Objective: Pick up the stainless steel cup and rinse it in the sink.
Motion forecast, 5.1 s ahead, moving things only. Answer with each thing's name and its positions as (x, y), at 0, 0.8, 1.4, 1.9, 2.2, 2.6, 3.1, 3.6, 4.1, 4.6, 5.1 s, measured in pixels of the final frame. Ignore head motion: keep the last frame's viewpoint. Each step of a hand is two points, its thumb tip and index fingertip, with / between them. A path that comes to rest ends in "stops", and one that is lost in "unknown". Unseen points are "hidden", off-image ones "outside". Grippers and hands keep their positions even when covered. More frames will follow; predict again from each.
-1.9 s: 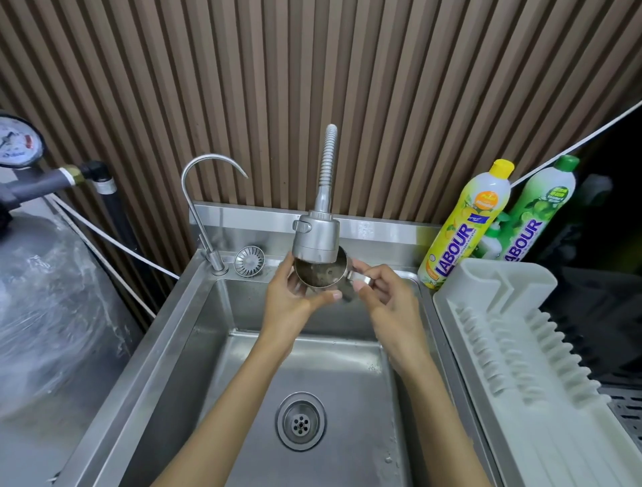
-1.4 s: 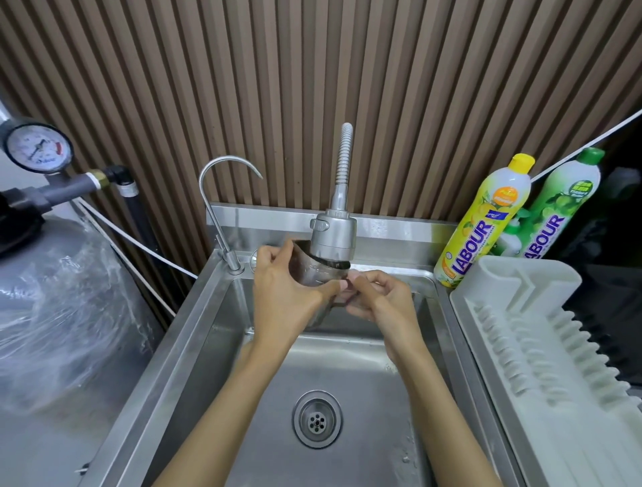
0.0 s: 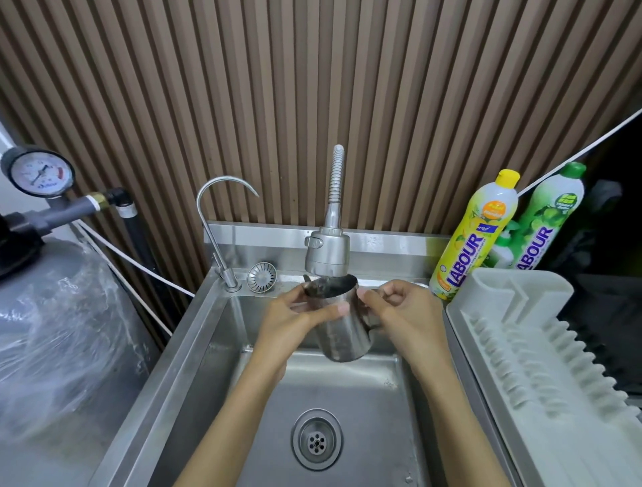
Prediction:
stainless steel cup with handle: (338, 318) (316, 289) (341, 290) (309, 291) (327, 319) (327, 313) (360, 295) (331, 302) (317, 296) (337, 320) (316, 289)
left hand: (348, 312)/(336, 291) (346, 295)/(309, 257) (353, 317)/(337, 281) (336, 304)/(300, 261) (343, 311)/(322, 289) (337, 338)/(334, 326) (318, 338)/(320, 332) (355, 329)/(328, 298) (341, 314)/(314, 271) (348, 323)/(332, 301) (331, 310)/(303, 256)
right hand: (357, 287)/(371, 307) (349, 284)/(347, 298) (365, 289)/(376, 297) (338, 300)/(339, 311) (347, 292)/(361, 308) (336, 291)/(337, 284) (346, 335)/(337, 316) (355, 299)/(365, 306) (350, 291)/(357, 302) (358, 291)/(369, 307) (345, 298)/(349, 308)

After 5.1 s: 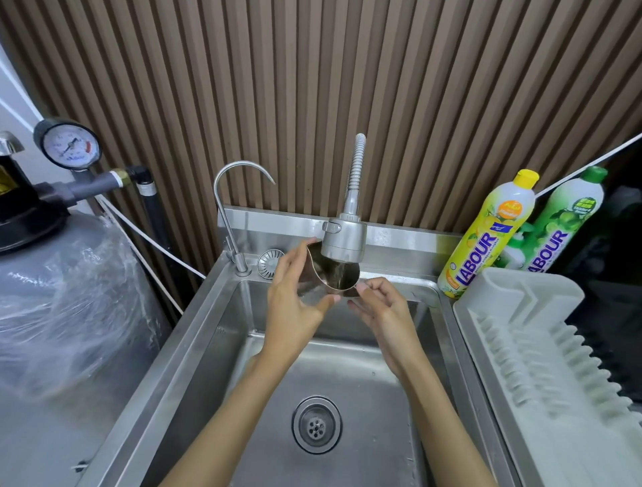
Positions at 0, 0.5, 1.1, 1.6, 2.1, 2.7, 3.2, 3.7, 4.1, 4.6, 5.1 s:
stainless steel cup with handle: (329, 275) (356, 309) (326, 279) (351, 286) (327, 294) (336, 270) (336, 307) (338, 270) (328, 286) (356, 283) (327, 284)
left hand: (343, 296)/(318, 242) (362, 302)/(352, 288) (358, 296)/(324, 246) (360, 302)/(344, 266) (362, 287)/(316, 254) (351, 288)/(325, 235) (361, 291)/(334, 272) (354, 288)/(334, 250) (366, 292)/(319, 256) (365, 307)/(348, 273) (360, 290)/(309, 251)
right hand: (357, 286)/(360, 295) (374, 276)/(388, 295) (356, 286)/(355, 298) (375, 274)/(384, 284) (360, 280)/(364, 294) (366, 274)/(372, 280) (364, 280)/(366, 300) (369, 267)/(373, 277) (359, 284)/(356, 300) (375, 273)/(382, 284) (357, 277)/(355, 293)

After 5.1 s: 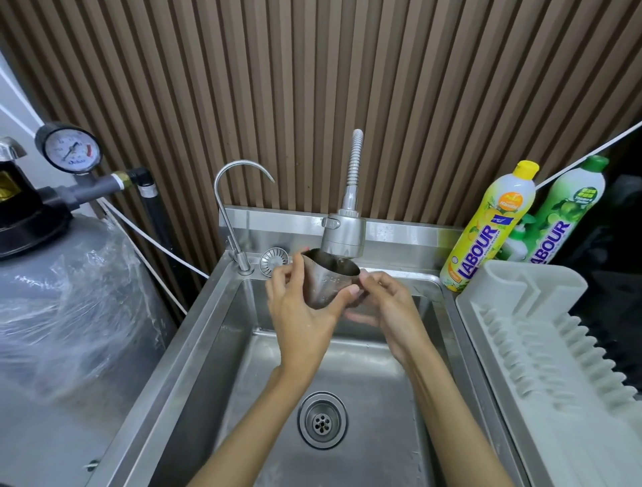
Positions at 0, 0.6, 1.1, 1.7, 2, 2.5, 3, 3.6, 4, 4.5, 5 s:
stainless steel cup with handle: (328, 280) (349, 277) (328, 291) (339, 266) (326, 275) (352, 286) (327, 265) (357, 279) (332, 263) (338, 307) (337, 265)
left hand: (361, 285)/(309, 248) (367, 296)/(349, 263) (366, 287)/(317, 256) (357, 287)/(334, 242) (358, 289)/(323, 241) (360, 304)/(348, 273) (354, 287)/(320, 232) (367, 296)/(352, 265) (353, 284)/(323, 233) (358, 283)/(338, 273) (359, 287)/(333, 234)
right hand: (358, 272)/(356, 288) (378, 269)/(386, 281) (361, 280)/(356, 287) (367, 274)/(378, 283) (354, 286)/(355, 293) (371, 272)/(378, 281) (354, 277)/(356, 286) (379, 267)/(387, 278) (358, 276)/(363, 285) (365, 276)/(374, 295) (366, 273)/(375, 282)

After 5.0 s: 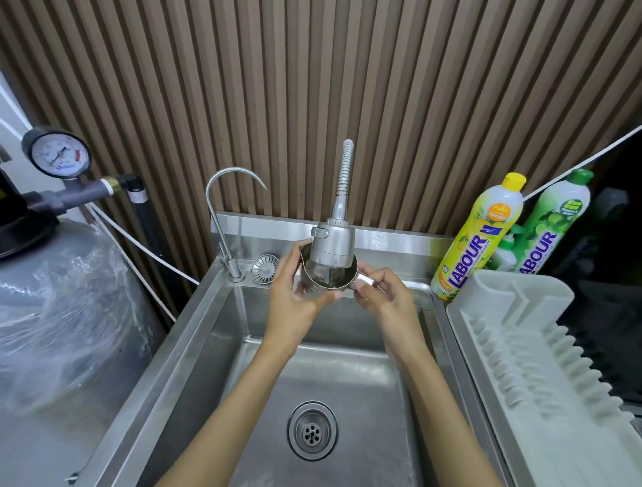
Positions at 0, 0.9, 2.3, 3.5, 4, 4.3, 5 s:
stainless steel cup with handle: (327, 274) (344, 286) (322, 275) (316, 288) (345, 289) (323, 271) (320, 318)
left hand: (348, 297)/(323, 243) (351, 300)/(338, 270) (343, 298)/(316, 254) (348, 290)/(313, 258) (352, 313)/(337, 278) (348, 288)/(316, 237) (285, 324)/(300, 330)
right hand: (356, 282)/(365, 291) (364, 273)/(375, 287) (350, 285)/(360, 294) (348, 284)/(349, 297) (367, 280)/(373, 290) (356, 275)/(361, 285) (319, 324)/(310, 312)

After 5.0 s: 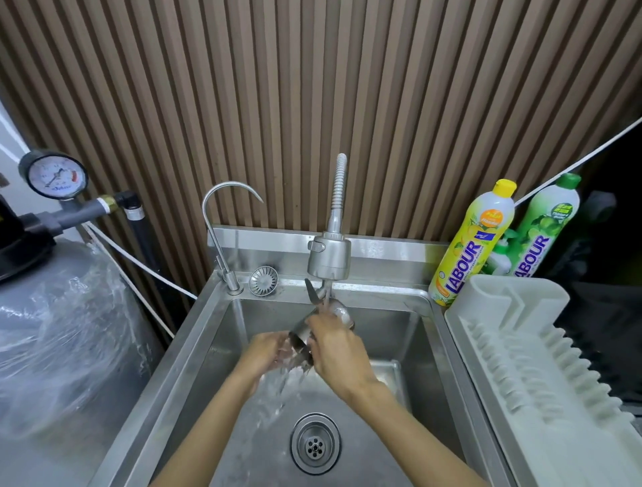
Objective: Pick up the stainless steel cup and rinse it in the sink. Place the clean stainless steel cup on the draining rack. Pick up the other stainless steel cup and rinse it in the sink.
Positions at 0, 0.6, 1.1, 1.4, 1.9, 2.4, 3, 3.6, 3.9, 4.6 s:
stainless steel cup with handle: (319, 329) (360, 342) (543, 330) (564, 353) (558, 365) stops
stainless steel cup with handle: hidden outside outside outside outside outside outside outside outside (323, 307)
left hand: (285, 337)/(299, 342) (380, 351)/(369, 342) (559, 337)/(526, 313) (568, 348)/(559, 319) (562, 377)/(558, 345) outside outside outside outside (341, 324)/(309, 276)
right hand: (318, 336)/(309, 324) (381, 372)/(374, 336) (550, 358)/(573, 298) (567, 384)/(582, 326) (557, 394)/(574, 340) outside outside outside outside (347, 320)/(346, 320)

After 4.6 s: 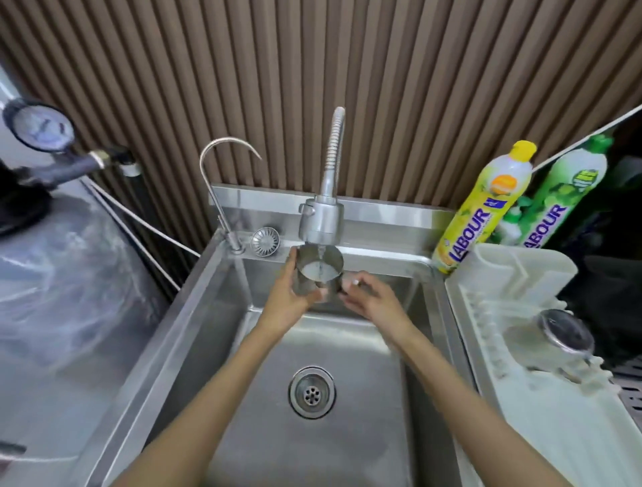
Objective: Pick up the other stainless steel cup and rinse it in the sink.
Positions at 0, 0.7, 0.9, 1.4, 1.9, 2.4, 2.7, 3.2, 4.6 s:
stainless steel cup with handle: (319, 271) (325, 265) (322, 263) (331, 300) (322, 259) (333, 302) (332, 259) (309, 265) (332, 296)
left hand: (335, 289)/(306, 240) (342, 287)/(313, 247) (332, 285)/(300, 237) (344, 282)/(326, 276) (338, 279)/(308, 232) (343, 291)/(327, 289) (349, 284)/(327, 247) (342, 278)/(292, 229) (347, 275)/(329, 273)
right hand: (342, 285)/(340, 285) (353, 261)/(361, 270) (340, 279)/(342, 288) (354, 268)/(360, 282) (347, 271)/(347, 278) (351, 267)/(359, 277) (359, 266)/(365, 270) (335, 276)/(332, 285) (352, 261)/(366, 276)

